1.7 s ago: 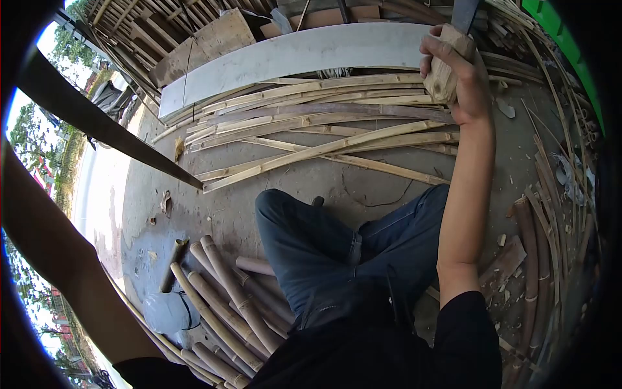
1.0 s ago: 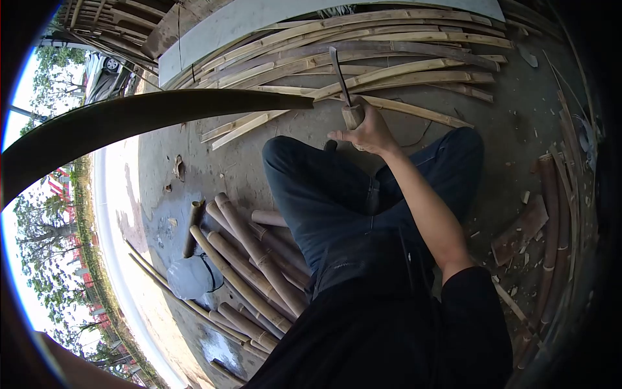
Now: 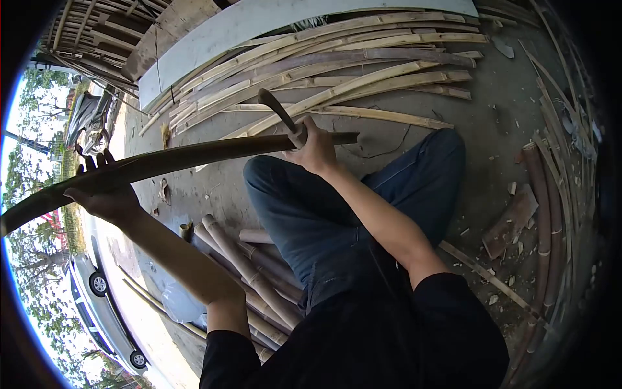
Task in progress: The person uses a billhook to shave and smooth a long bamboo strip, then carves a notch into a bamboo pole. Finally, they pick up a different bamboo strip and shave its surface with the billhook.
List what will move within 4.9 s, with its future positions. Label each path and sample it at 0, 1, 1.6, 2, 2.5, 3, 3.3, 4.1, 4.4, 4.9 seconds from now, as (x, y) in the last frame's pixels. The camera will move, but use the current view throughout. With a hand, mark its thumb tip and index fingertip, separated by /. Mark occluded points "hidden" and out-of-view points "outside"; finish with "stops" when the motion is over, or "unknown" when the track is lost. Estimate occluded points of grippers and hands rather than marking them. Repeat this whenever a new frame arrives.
billhook with wooden handle: (290, 124) (311, 138) (328, 139) (314, 128) (365, 121) (347, 91) (348, 118) (340, 114) (343, 105) (330, 128)
long dark green bamboo strip: (165, 161) (188, 159) (187, 148) (219, 124) (216, 64) (212, 77) (208, 75) (238, 65) (222, 59) (199, 78)
left hand: (67, 195)/(81, 163) (57, 184)/(81, 174) (68, 158)/(80, 160) (76, 117)/(79, 105) (53, 79)/(87, 46) (106, 20)/(101, 27) (83, 28)/(105, 18) (95, 24)/(119, 14) (95, 11)/(118, 3) (74, 54)/(85, 56)
right hand: (284, 149)/(298, 128) (317, 144)/(326, 151) (331, 143)/(339, 157) (320, 138)/(324, 154) (363, 143)/(373, 129) (338, 110)/(350, 110) (347, 127)/(363, 122) (345, 132)/(356, 125) (336, 128)/(349, 117) (325, 144)/(339, 132)

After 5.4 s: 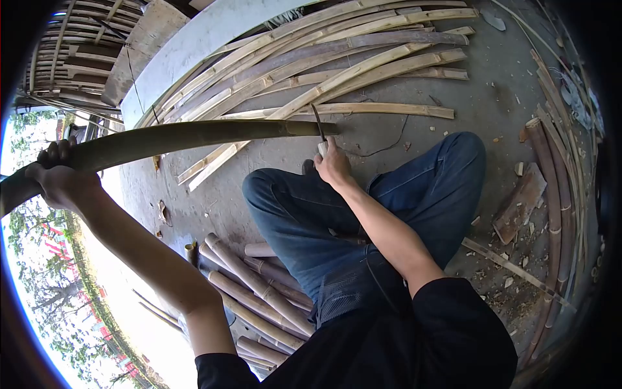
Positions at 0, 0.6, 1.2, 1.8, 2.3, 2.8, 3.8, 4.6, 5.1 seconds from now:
billhook with wooden handle: (323, 136) (299, 136) (289, 136) (301, 139) (292, 142) (344, 140) (306, 141) (332, 134) (342, 133)
long dark green bamboo strip: (151, 141) (149, 148) (154, 147) (150, 153) (152, 162) (162, 154) (164, 172) (166, 182) (168, 185)
left hand: (32, 170)/(46, 150) (40, 180)/(51, 165) (41, 178)/(53, 163) (51, 187)/(56, 172) (56, 201)/(57, 186) (53, 178)/(51, 172) (62, 214)/(74, 206) (68, 225)/(75, 211) (74, 229)/(82, 219)
right hand: (312, 156)/(324, 134) (313, 160)/(321, 142) (305, 159)/(313, 139) (309, 162)/(316, 141) (310, 164)/(315, 143) (344, 159)/(352, 141) (321, 157)/(328, 140) (339, 151)/(345, 135) (341, 155)/(348, 138)

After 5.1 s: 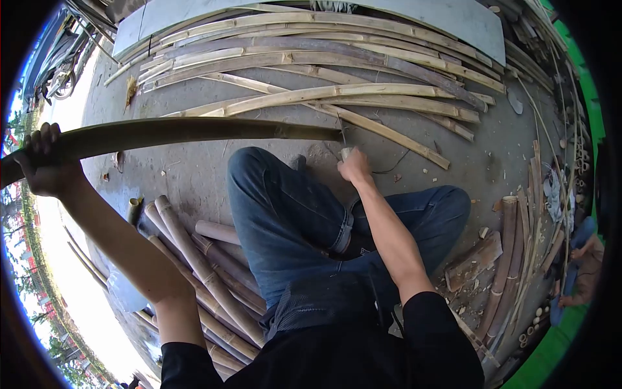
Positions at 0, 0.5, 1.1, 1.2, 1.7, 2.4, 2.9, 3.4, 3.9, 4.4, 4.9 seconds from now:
billhook with wooden handle: (345, 143) (329, 147) (329, 153) (352, 152) (328, 154) (335, 145) (343, 150) (353, 150) (328, 151) (338, 145) (349, 139)
long dark green bamboo strip: (146, 132) (127, 143) (135, 154) (135, 166) (138, 158) (140, 156) (148, 161) (146, 173) (158, 143) (149, 153) (154, 144)
left hand: (19, 158)/(31, 147) (20, 173)/(33, 166) unknown
right hand: (336, 164)/(348, 150) (329, 168)/(344, 152) (333, 173)/(350, 156) (341, 171)/(356, 157) (332, 178)/(349, 161) (338, 165)/(349, 149) (346, 169)/(357, 152) (345, 172)/(361, 154) (325, 177)/(343, 157) (335, 167)/(350, 149) (336, 158)/(351, 144)

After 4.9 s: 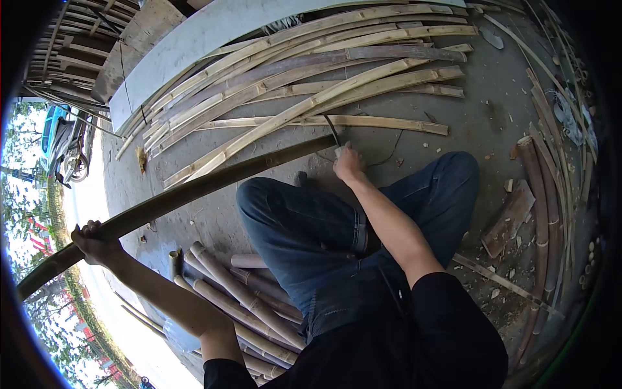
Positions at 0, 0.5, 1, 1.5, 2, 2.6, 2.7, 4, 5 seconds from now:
billhook with wooden handle: (337, 142) (319, 162) (347, 154) (335, 148) (314, 170) (350, 140) (352, 140) (332, 144) (357, 163)
long dark green bamboo strip: (165, 202) (170, 209) (164, 234) (158, 218) (170, 229) (164, 209) (166, 213) (164, 210) (162, 230)
left hand: (74, 224)/(83, 231) (77, 237)/(89, 249) (77, 267)/(89, 276) (61, 247)/(72, 260) (60, 251)/(71, 262) (55, 257)/(67, 273) (56, 256)/(68, 272) (57, 251)/(68, 266) (66, 267)/(82, 279)
right hand: (331, 165)/(341, 146) (325, 182)/(333, 156) (350, 173)/(353, 154) (340, 169)/(349, 147) (328, 186)/(334, 163) (349, 163)/(363, 142) (350, 164)/(364, 142) (333, 169)/(335, 163) (357, 179)/(360, 164)

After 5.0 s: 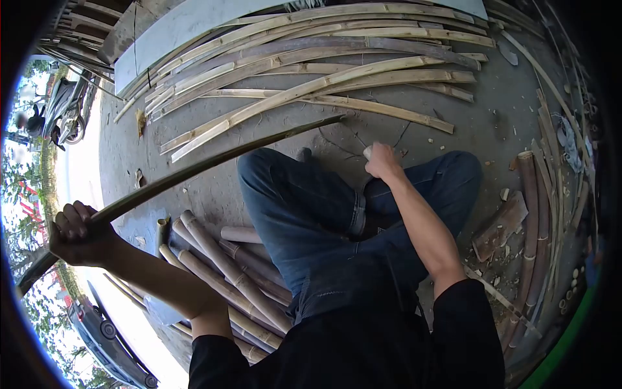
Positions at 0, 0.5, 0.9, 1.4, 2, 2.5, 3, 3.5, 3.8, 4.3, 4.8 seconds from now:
billhook with wooden handle: (364, 146) (360, 129) (344, 131) (348, 132) (349, 129) (318, 136) (376, 127) (376, 129) (360, 146) (367, 151) (372, 153)
long dark green bamboo strip: (160, 186) (170, 173) (161, 166) (160, 166) (166, 167) (160, 177) (161, 186) (168, 183) (177, 196) (185, 195) (181, 190)
left hand: (51, 218)/(66, 233) (42, 216)/(55, 233) (40, 193)/(49, 199) (41, 194)/(51, 201) (45, 199)/(56, 216) (58, 210)/(71, 222) (56, 225)/(71, 228) (64, 229)/(62, 204) (52, 250)/(63, 227) (51, 259)/(66, 249) (51, 256)/(69, 234)
right hand: (363, 161)/(367, 147) (357, 149)/(369, 133) (339, 151)/(350, 138) (344, 151)/(355, 135) (349, 151)/(360, 133) (326, 156)/(334, 135) (372, 150)/(388, 135) (372, 152)/(384, 137) (365, 171)/(375, 144) (378, 174)/(385, 149) (365, 178)/(376, 157)

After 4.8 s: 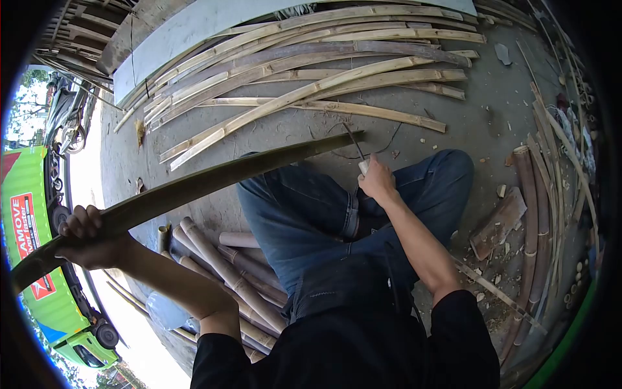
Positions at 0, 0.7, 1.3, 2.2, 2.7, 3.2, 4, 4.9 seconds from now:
billhook with wooden handle: (361, 155) (361, 143) (349, 134) (326, 145) (298, 161) (314, 145) (392, 150) (347, 149)
long dark green bamboo strip: (175, 194) (178, 198) (171, 201) (176, 205) (185, 208) (169, 204) (147, 180) (151, 148)
left hand: (54, 255)/(72, 234) (67, 258)/(79, 232) (69, 270)/(77, 242) (74, 300)/(81, 270) (73, 321)/(81, 293) (73, 293)/(77, 254) (51, 248)/(63, 218) unknown
right hand: (355, 180)/(366, 159) (360, 164)/(367, 146) (354, 159)/(364, 139) (335, 172)/(342, 147) (324, 184)/(330, 151) (325, 170)/(331, 146) (410, 188)/(382, 177) (334, 160)/(356, 153)

